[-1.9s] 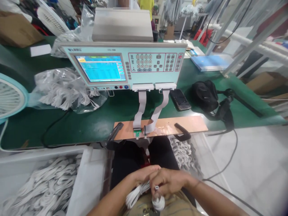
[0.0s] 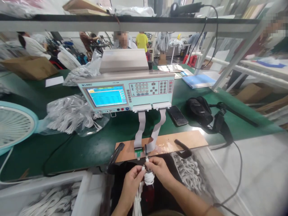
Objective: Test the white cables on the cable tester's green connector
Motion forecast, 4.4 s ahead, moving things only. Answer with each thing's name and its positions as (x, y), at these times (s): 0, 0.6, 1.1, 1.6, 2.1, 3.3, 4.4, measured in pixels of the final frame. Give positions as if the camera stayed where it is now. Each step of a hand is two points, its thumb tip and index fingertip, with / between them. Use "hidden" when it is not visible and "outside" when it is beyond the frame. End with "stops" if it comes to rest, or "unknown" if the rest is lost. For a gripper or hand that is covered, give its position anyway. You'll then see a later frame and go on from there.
coiled white cable: (149, 178) (143, 174) (142, 173) (141, 172) (141, 173) hidden hidden
coiled white cable: (137, 202) (136, 202) (138, 199) (135, 195) (137, 182) (150, 207) (148, 178)
left hand: (145, 169)/(146, 173) (139, 164)/(144, 162) (140, 164)/(145, 165) (140, 162)/(141, 170) (141, 160)/(139, 169) (147, 167)/(150, 176) (144, 169)/(147, 171)
right hand: (146, 162)/(147, 168) (144, 161)/(146, 166) (144, 161)/(142, 164) (143, 162)/(142, 167) (144, 163)/(144, 167) (173, 187)/(170, 185) (147, 162)/(146, 166)

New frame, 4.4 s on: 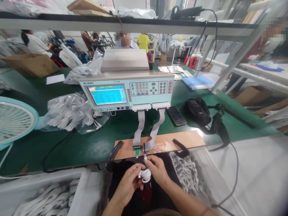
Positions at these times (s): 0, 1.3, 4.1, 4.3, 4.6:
coiled white cable: (146, 176) (145, 173) hidden (144, 167) (164, 182)
coiled white cable: hidden hidden hidden (144, 185) (146, 193)
coiled white cable: hidden hidden hidden (126, 206) outside
left hand: (142, 167)/(145, 169) (137, 161)/(142, 161) unknown

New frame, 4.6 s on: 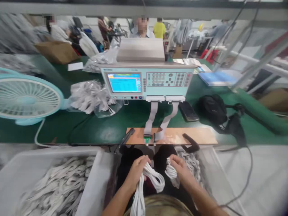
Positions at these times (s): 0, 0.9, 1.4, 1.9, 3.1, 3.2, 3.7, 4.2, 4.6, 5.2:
coiled white cable: (154, 178) (157, 164) (163, 192) (156, 165) (155, 157) (155, 157) (153, 158) (153, 156) (152, 159) hidden
coiled white cable: (139, 199) hidden hidden (145, 187) (146, 184) (146, 184) (149, 181) (145, 165) (147, 170) (147, 192)
left hand: (148, 156)/(149, 164) (157, 179)/(166, 172) (157, 191)/(159, 195) (152, 159)/(151, 162) (148, 149)/(148, 157) (148, 149)/(147, 158) (148, 148)/(149, 155) (149, 145)/(149, 152) (149, 144)/(149, 151) (153, 152)/(155, 158)
right hand: (168, 159)/(171, 166) (162, 165)/(157, 161) (161, 183)/(154, 183) (157, 156)/(155, 161) (154, 146)/(153, 152) (154, 145)/(153, 151) (154, 146)/(152, 152) (153, 148)/(151, 151) (154, 147)/(152, 151) (178, 170)/(174, 166)

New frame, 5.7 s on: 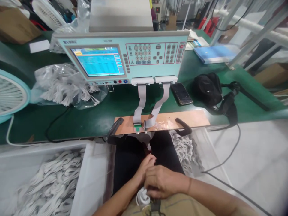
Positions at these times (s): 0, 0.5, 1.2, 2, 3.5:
coiled white cable: (144, 197) (144, 190) (145, 148) (144, 147) (142, 146)
left hand: (156, 160)/(156, 162) (140, 195)/(145, 198) (144, 142)/(144, 141) (139, 138)/(143, 140) (137, 138)/(141, 135)
right hand: (149, 193)/(146, 193) (148, 182)/(148, 183) (146, 138)/(147, 142) (144, 136)/(145, 140) (143, 136)/(142, 139)

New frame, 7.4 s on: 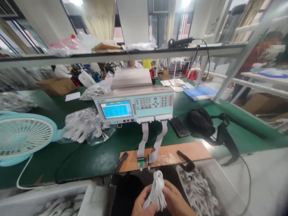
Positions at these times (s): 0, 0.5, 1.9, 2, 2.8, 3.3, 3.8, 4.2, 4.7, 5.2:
coiled white cable: (153, 197) (142, 211) (152, 214) (153, 214) (146, 189) (146, 188) (145, 187) stops
left hand: (157, 207)/(159, 188) outside/(144, 202) unknown
right hand: (162, 188)/(158, 191) (161, 198)/(160, 191) outside (158, 208)/(157, 212) (152, 175)/(149, 178) (149, 171)/(151, 178) (149, 171)/(149, 177) (149, 172)/(146, 175) (148, 170)/(147, 176) (148, 172)/(150, 178)

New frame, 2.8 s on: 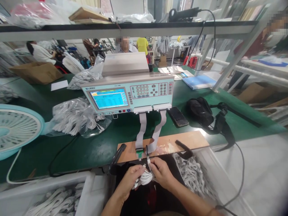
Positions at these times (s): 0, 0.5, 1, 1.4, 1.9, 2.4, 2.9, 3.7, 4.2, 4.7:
coiled white cable: hidden hidden hidden hidden hidden hidden (146, 191) (150, 202) (151, 182) (150, 177)
left hand: (147, 166)/(147, 174) (144, 166)/(147, 172) (143, 163)/(144, 170) (143, 162)/(146, 166) (143, 160)/(143, 168) (143, 160)/(142, 167) (145, 182)/(146, 180) (153, 188)/(154, 182) (151, 176)/(152, 169) (146, 168)/(147, 169)
right hand: (151, 164)/(148, 167) (148, 161)/(150, 167) (148, 161)/(148, 167) (148, 162)/(145, 164) (147, 161)/(146, 166) (147, 162)/(149, 167) (185, 178)/(186, 181) (154, 192)/(154, 197) (151, 166)/(150, 168) (148, 162)/(148, 167)

